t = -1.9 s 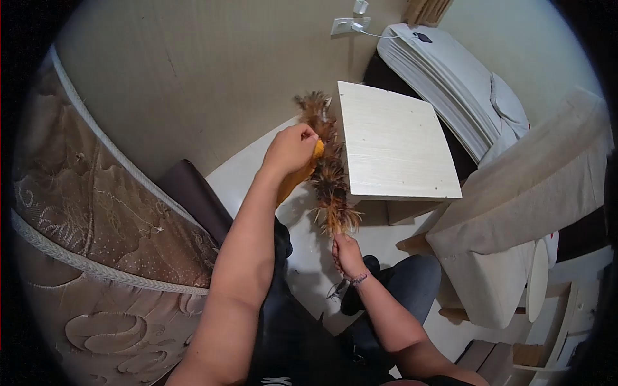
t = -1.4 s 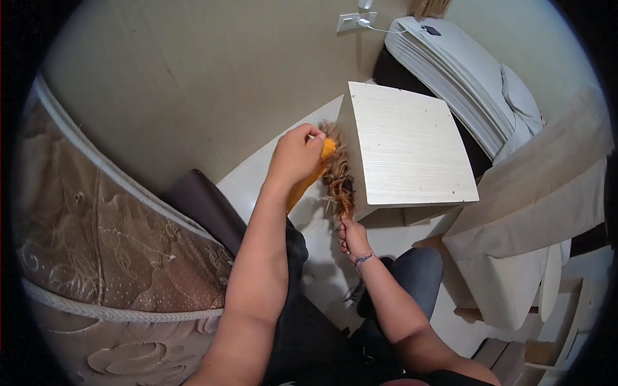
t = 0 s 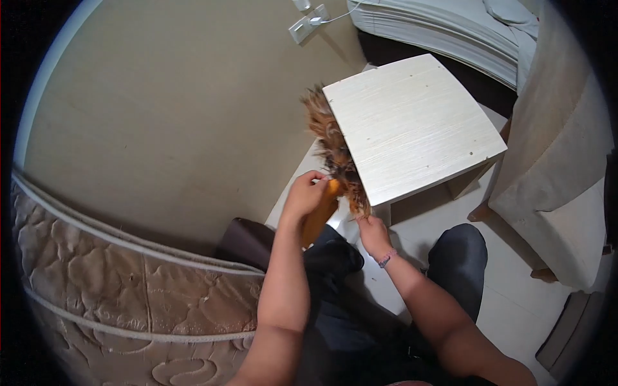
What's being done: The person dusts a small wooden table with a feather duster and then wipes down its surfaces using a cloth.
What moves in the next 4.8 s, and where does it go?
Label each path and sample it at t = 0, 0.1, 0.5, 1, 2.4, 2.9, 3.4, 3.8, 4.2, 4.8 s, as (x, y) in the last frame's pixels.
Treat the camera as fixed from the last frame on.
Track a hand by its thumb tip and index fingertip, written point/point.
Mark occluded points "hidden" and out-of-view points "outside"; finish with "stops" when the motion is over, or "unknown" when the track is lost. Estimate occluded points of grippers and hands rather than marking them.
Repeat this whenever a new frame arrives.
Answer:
brown feather duster: (339, 156) (345, 173) (340, 170) (344, 190) (359, 203) (341, 165) (354, 204) (357, 209) (363, 225) (367, 236)
orange cloth: (322, 210) (325, 225) (361, 260) (372, 242) (430, 209) (398, 165) stops
left hand: (326, 178)/(324, 181) (335, 180)/(332, 187) (360, 203)/(352, 216) (363, 218)/(374, 218) (375, 230)/(380, 228) (371, 229)/(363, 217) (373, 227)/(374, 224) (379, 230)/(382, 226) (387, 263)/(388, 254) (386, 267)/(386, 260)
right hand: (359, 214)/(360, 222) (353, 214)/(357, 231) (361, 234)/(361, 237) (364, 243)/(366, 246) (435, 193)/(439, 196) (405, 156)/(411, 152) stops

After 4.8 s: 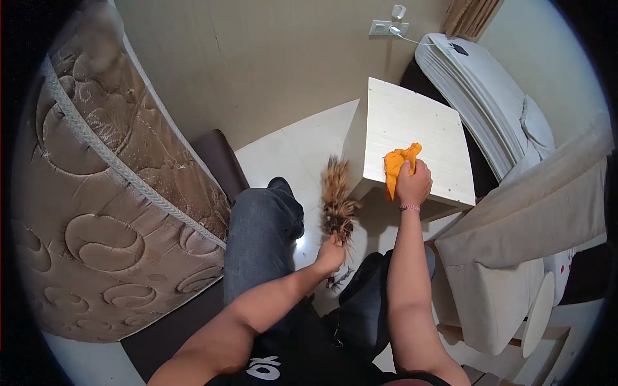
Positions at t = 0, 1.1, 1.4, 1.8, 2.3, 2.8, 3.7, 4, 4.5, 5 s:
brown feather duster: (337, 205) (339, 175) (345, 159) (355, 146) (347, 159) (352, 147) (366, 141) (352, 155) (337, 179) (341, 160)
left hand: (341, 239)/(341, 234) (339, 218)/(339, 212) (343, 218)/(343, 210) (343, 219)/(339, 207) (342, 207)/(340, 202) (348, 208)/(346, 201) (346, 208)/(344, 198) (341, 217)/(340, 209) (337, 211)/(337, 208) (337, 196)/(338, 189)
right hand: (408, 162)/(412, 161) (407, 162)/(412, 162) (409, 163)/(413, 163) (407, 164)/(412, 163) (407, 164)/(412, 164) (406, 163)/(410, 163) (406, 166)/(409, 166) (408, 170)/(410, 171) stops

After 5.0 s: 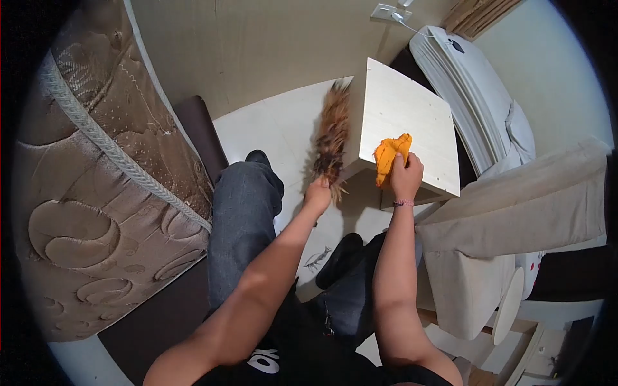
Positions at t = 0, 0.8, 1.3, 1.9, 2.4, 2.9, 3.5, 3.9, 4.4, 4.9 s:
brown feather duster: (332, 138) (314, 176) (340, 165) (328, 197) (355, 160) (373, 158) (386, 167) (390, 176) (382, 168) (401, 219)
orange cloth: (389, 154) (390, 148) (391, 152) (401, 180) (373, 220) (369, 242) (359, 241) (358, 206) (337, 203) (351, 218)
left hand: (325, 175)/(326, 167) (328, 211)/(326, 209) (336, 221)/(335, 216) (329, 228)/(331, 227) (346, 241)/(345, 241) (344, 232)/(344, 227) (346, 237)/(345, 232) (359, 174)/(357, 177) (358, 155)/(349, 141) (362, 174)/(354, 137)
right hand: (400, 155)/(402, 156) (399, 145)/(400, 148) (405, 149)/(402, 150) (419, 174)/(414, 171) (370, 193)/(367, 186) (355, 202)/(354, 199) (366, 201)/(367, 208) (373, 202)/(369, 201) (345, 207)/(344, 213) (356, 228)/(352, 227)

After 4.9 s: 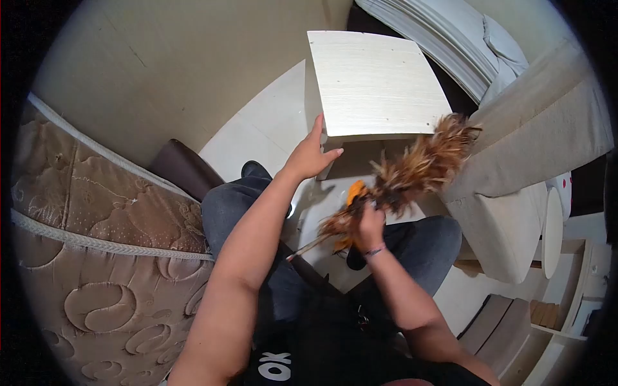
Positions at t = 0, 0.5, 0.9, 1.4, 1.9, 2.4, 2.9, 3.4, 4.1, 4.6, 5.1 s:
brown feather duster: (406, 179) (369, 171) (375, 175) (374, 162) (372, 163) (327, 181) (332, 179) (327, 184) (326, 160) (332, 168) (325, 151)
orange cloth: (354, 195) (343, 189) (351, 196) (349, 182) (386, 245) (338, 251) (339, 252) (340, 253) hidden hidden hidden
small light wooden table: (375, 96) (382, 104) (376, 103) (379, 94) (379, 103) (361, 111) (362, 104) (358, 95) (373, 104) (377, 106) (365, 106)
left hand: (340, 151)/(319, 116) (333, 163)/(314, 131) (336, 161)/(324, 145) (337, 151)/(321, 138) (323, 144)/(307, 133) (308, 130)/(291, 121) (316, 121)/(295, 114) (312, 108)/(294, 101) (317, 119)/(272, 93) (320, 92)/(293, 64) (314, 94)/(290, 70)
right hand: (362, 204)/(359, 204) (352, 202)/(350, 191) (363, 201)/(362, 194) (364, 181)/(359, 176) (370, 210)/(370, 203) (318, 226)/(323, 220) (334, 213)/(338, 210) (321, 222)/(330, 219) (323, 208)/(329, 202) (329, 206)/(332, 204) (303, 195)/(319, 187)

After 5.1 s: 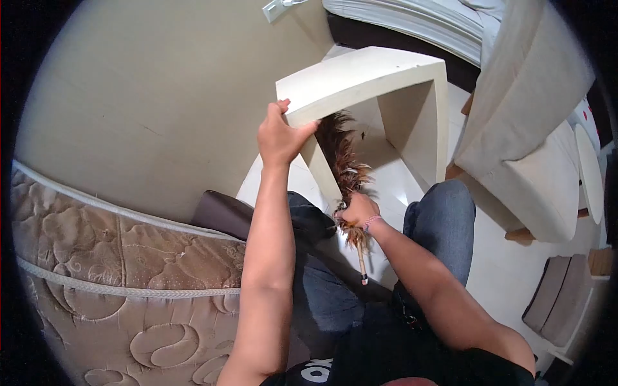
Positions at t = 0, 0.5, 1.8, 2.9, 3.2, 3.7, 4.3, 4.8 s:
brown feather duster: (346, 166) (337, 163) (309, 143) (310, 148) (299, 139) (293, 143) (302, 155) (330, 153)
orange cloth: hidden hidden (347, 200) hidden hidden hidden hidden (339, 191)
small light wooden table: (365, 114) (359, 114) (311, 97) (323, 99) (315, 99) (313, 108) (314, 107) (316, 113)
left hand: (313, 121)/(284, 106) (303, 121)/(276, 106) (260, 111)/(231, 109) (277, 127)/(232, 125) (273, 126)/(225, 123) (259, 123)/(219, 118) (255, 119)/(221, 122) (252, 141)/(244, 145)
right hand: (337, 213)/(351, 201) (325, 207)/(333, 185) (314, 188)/(321, 169) (321, 195)/(328, 171) (304, 187)/(314, 163) (297, 187)/(309, 164) (308, 181)/(309, 171) (338, 180)/(337, 177)

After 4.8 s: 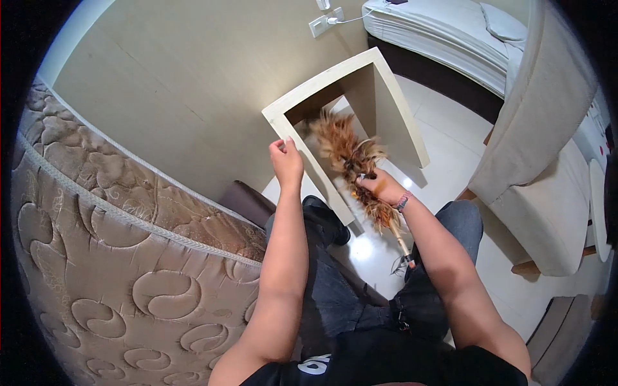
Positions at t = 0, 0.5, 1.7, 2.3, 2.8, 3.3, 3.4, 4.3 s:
brown feather duster: (352, 159) (392, 131) (384, 148) (403, 118) (391, 137) (362, 92) (337, 70) (259, 62)
orange cloth: (355, 194) (394, 185) (397, 205) (385, 176) (310, 142) (265, 147) (265, 146) (260, 142)
left hand: (287, 138)/(279, 141) (393, 193)/(398, 201) (396, 198)/(404, 202) (372, 165)/(376, 173) (296, 143)/(304, 147) (253, 152)/(261, 151) (252, 151)/(261, 149) (250, 144)/(258, 144)
right hand: (355, 183)/(356, 182) (391, 158)/(389, 157) (398, 188)/(396, 186) (428, 153)/(430, 148) (421, 161)/(425, 157) (436, 158)/(432, 162) (395, 138)/(393, 144) (276, 84)/(276, 94)

